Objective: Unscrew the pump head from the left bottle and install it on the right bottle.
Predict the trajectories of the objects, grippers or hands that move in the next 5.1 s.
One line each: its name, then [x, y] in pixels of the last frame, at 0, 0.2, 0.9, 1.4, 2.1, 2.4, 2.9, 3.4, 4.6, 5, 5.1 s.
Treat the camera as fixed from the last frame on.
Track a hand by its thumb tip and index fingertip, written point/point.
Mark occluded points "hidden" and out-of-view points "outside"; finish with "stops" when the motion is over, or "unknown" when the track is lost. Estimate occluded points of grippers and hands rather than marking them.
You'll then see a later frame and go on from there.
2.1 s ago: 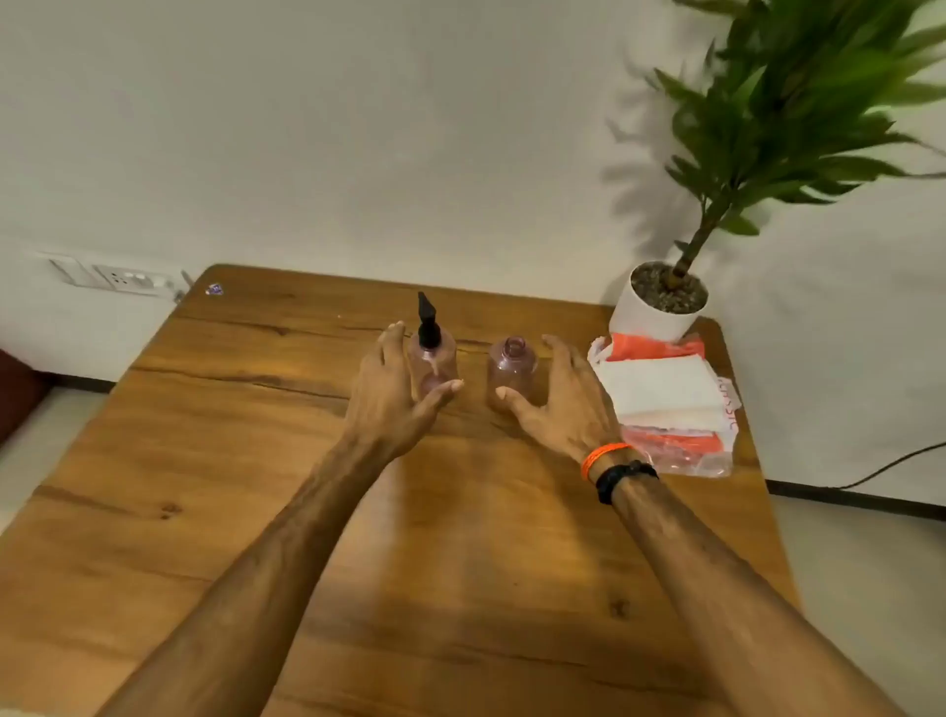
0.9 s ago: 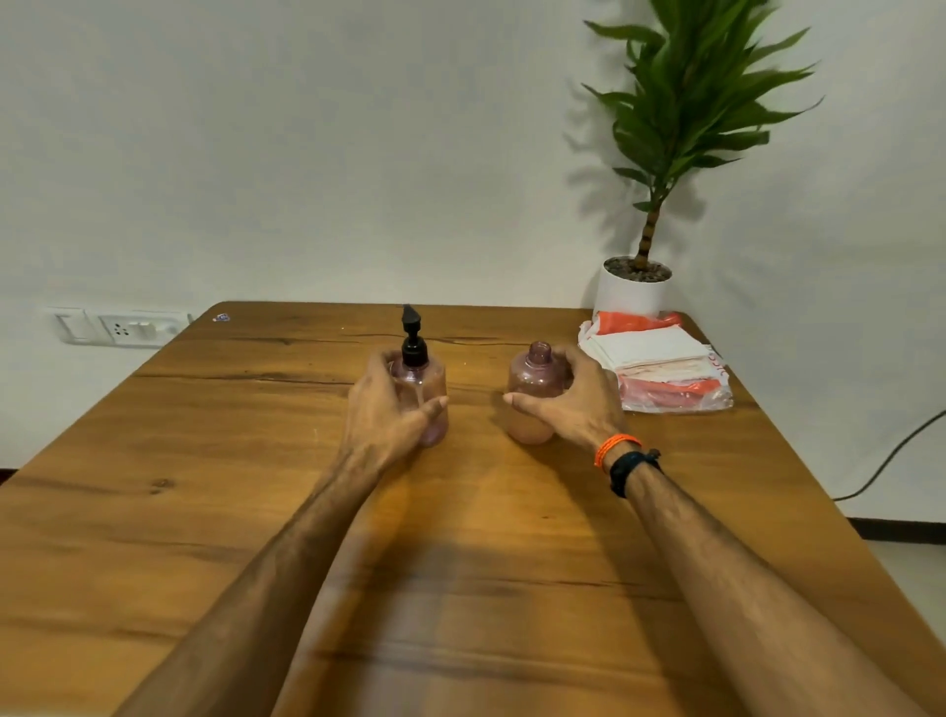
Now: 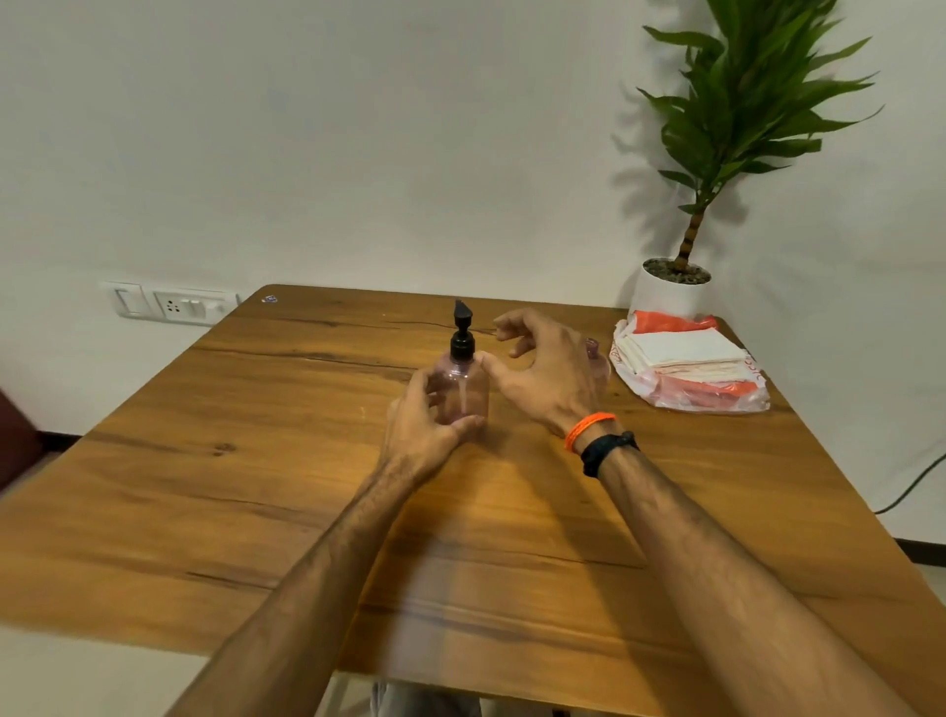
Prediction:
right hand: [477, 348]/[494, 320] [446, 350]/[470, 329] [438, 348]/[465, 337] [438, 348]/[462, 324] stops

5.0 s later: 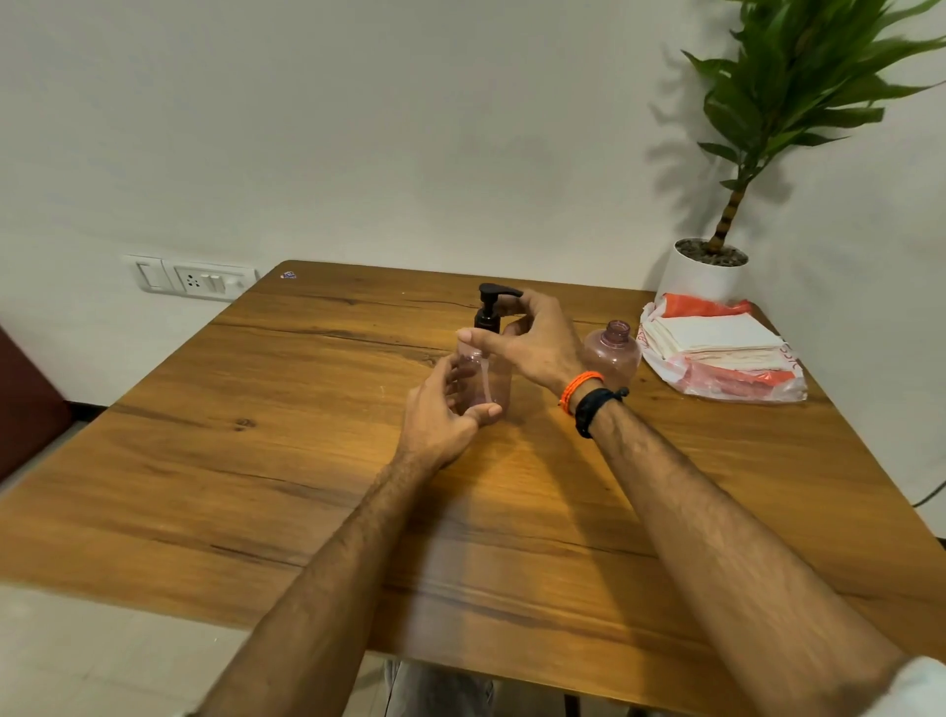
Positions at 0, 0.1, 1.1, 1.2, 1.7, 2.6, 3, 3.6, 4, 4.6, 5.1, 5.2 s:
black pump head with tube: [488, 315] [487, 314] [486, 316] [487, 315] [488, 313] [556, 206] [615, 193] [699, 204] [683, 196] [666, 199] [623, 304] [623, 306]
translucent pink bottle with liquid: [612, 355] [612, 355] [612, 355] [612, 355] [612, 355] [612, 355] [612, 355] [612, 355] [618, 371] stops
left hand: [500, 407]/[471, 355] [499, 407]/[472, 354] [498, 407]/[470, 356] [498, 407]/[469, 356] [498, 407]/[471, 358] [501, 410]/[464, 353] [514, 381]/[447, 307] [638, 390]/[565, 322] [637, 395]/[590, 344] [631, 393]/[582, 343] stops
right hand: [461, 328]/[489, 300] [465, 326]/[488, 303] [460, 328]/[481, 305] [462, 327]/[483, 307] [466, 328]/[482, 309] [533, 224]/[549, 199] [585, 209]/[603, 185] [673, 219]/[692, 192] [661, 208]/[682, 182] [646, 211]/[665, 187] [605, 319]/[622, 291] [605, 322]/[620, 297]

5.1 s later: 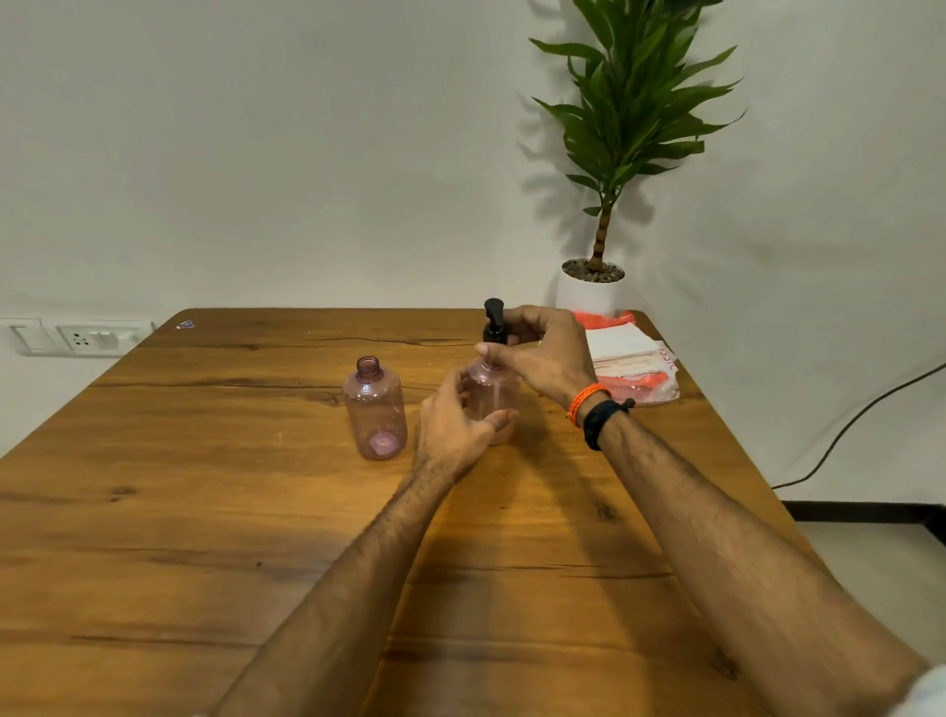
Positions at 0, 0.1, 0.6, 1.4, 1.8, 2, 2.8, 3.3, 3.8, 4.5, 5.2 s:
right hand: [478, 346]/[494, 317] [479, 349]/[493, 323] [470, 357]/[498, 336] [483, 364]/[494, 338] [491, 366]/[497, 334] [476, 364]/[502, 341] [494, 366]/[496, 336] [489, 366]/[494, 336] [484, 365]/[486, 339] [477, 357]/[488, 337] [477, 358]/[488, 339]

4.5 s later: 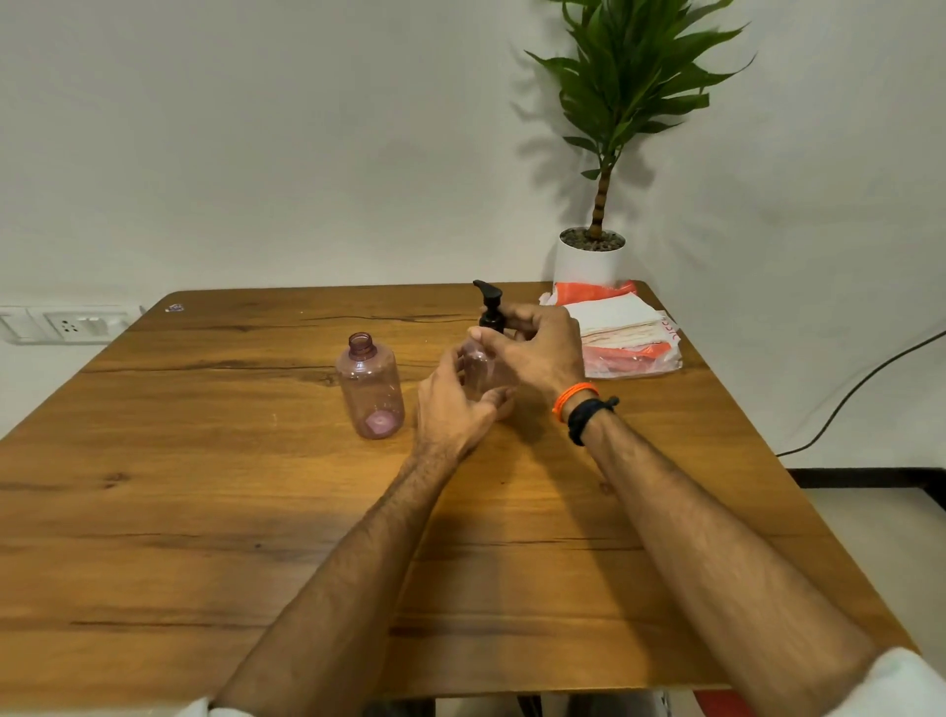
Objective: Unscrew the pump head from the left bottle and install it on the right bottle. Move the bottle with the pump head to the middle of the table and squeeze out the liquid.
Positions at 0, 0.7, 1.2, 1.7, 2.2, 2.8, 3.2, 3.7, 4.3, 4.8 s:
black pump head with tube: [492, 315] [493, 317] [493, 318] [492, 320] [491, 313] [487, 292] stops
empty translucent purple bottle: [370, 387] [370, 387] [370, 387] [370, 387] [370, 387] [370, 387] [370, 387] [377, 384] [602, 372] [672, 374]
translucent pink bottle with liquid: [485, 373] [484, 374] [477, 372] [488, 376] [490, 369] [486, 344] stops
left hand: [510, 389]/[472, 346] [507, 390]/[473, 348] [495, 382]/[466, 345] [514, 383]/[480, 337] [494, 401]/[474, 354] [487, 398]/[463, 359] [349, 444]/[333, 414] [322, 447]/[303, 417] [531, 419]/[511, 386] [598, 419]/[579, 386]

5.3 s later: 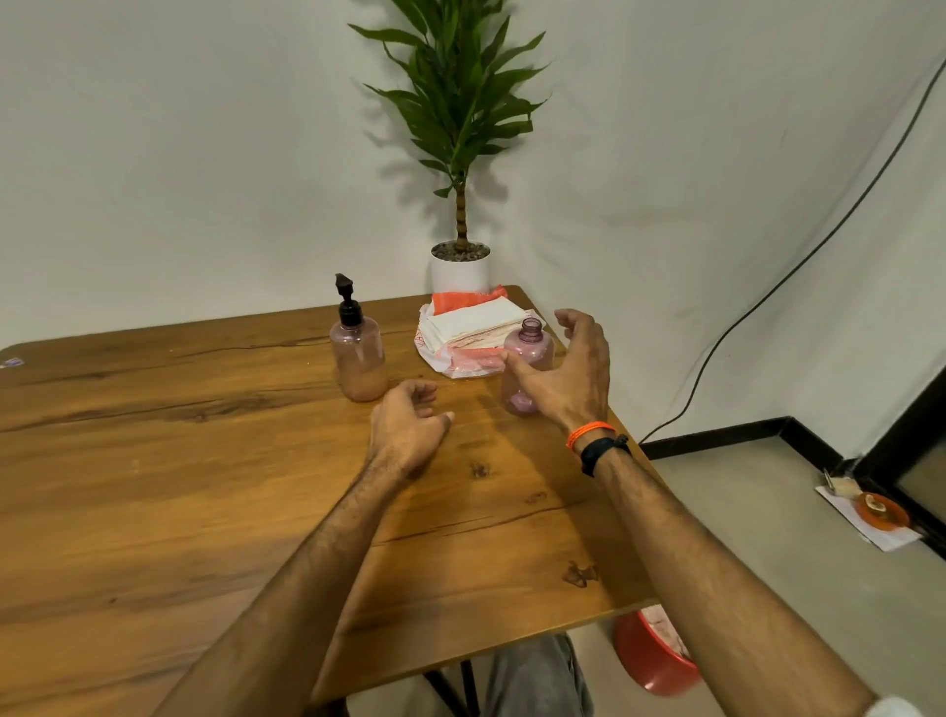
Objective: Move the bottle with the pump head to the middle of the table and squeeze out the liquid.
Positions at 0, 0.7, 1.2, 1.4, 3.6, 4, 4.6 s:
black pump head with tube: [349, 308] [349, 308] [349, 307] [345, 313] hidden hidden [309, 448]
translucent pink bottle with liquid: [358, 359] [358, 359] [353, 353] [351, 362] hidden hidden [383, 467]
left hand: [453, 412]/[434, 386] [303, 411]/[281, 386] [283, 421]/[266, 396] [280, 422]/[261, 396] [208, 492]/[208, 472] stops
right hand: [505, 353]/[557, 315] [341, 355]/[375, 296] [320, 352]/[346, 270] [321, 356]/[335, 274] unknown

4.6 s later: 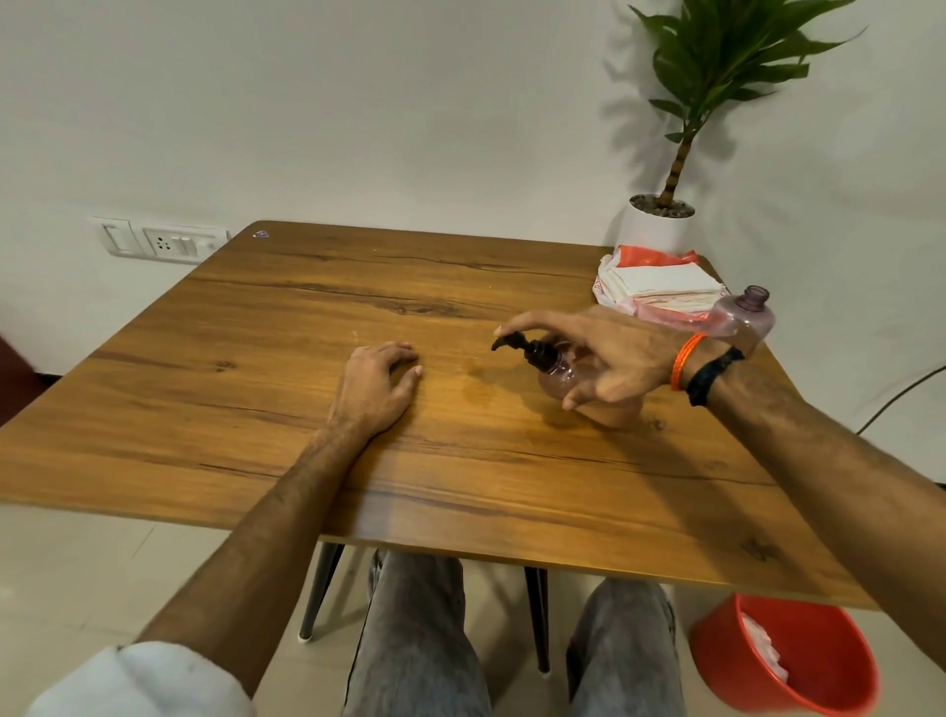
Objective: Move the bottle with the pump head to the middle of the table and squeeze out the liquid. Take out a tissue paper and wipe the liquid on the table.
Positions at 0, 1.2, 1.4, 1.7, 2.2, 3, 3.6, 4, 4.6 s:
black pump head with tube: [537, 352] [578, 301] [577, 301] [557, 275] [553, 237] stops
translucent pink bottle with liquid: [593, 389] [567, 359] [567, 359] [549, 331] [546, 284] [553, 276] stops
left hand: [417, 370]/[416, 356] [417, 372]/[417, 359] [421, 372]/[417, 361] [420, 372]/[418, 363] [416, 370]/[417, 359] [589, 292]/[581, 281] [644, 271]/[627, 265] [623, 278]/[609, 269] [640, 265]/[618, 256]
right hand: [560, 408]/[515, 315] [544, 370]/[602, 283] [542, 385]/[589, 331] [525, 353]/[568, 313] [523, 305]/[565, 277] [667, 262]/[681, 236] [735, 277]/[736, 269] [699, 276]/[699, 271] [692, 286]/[696, 278]

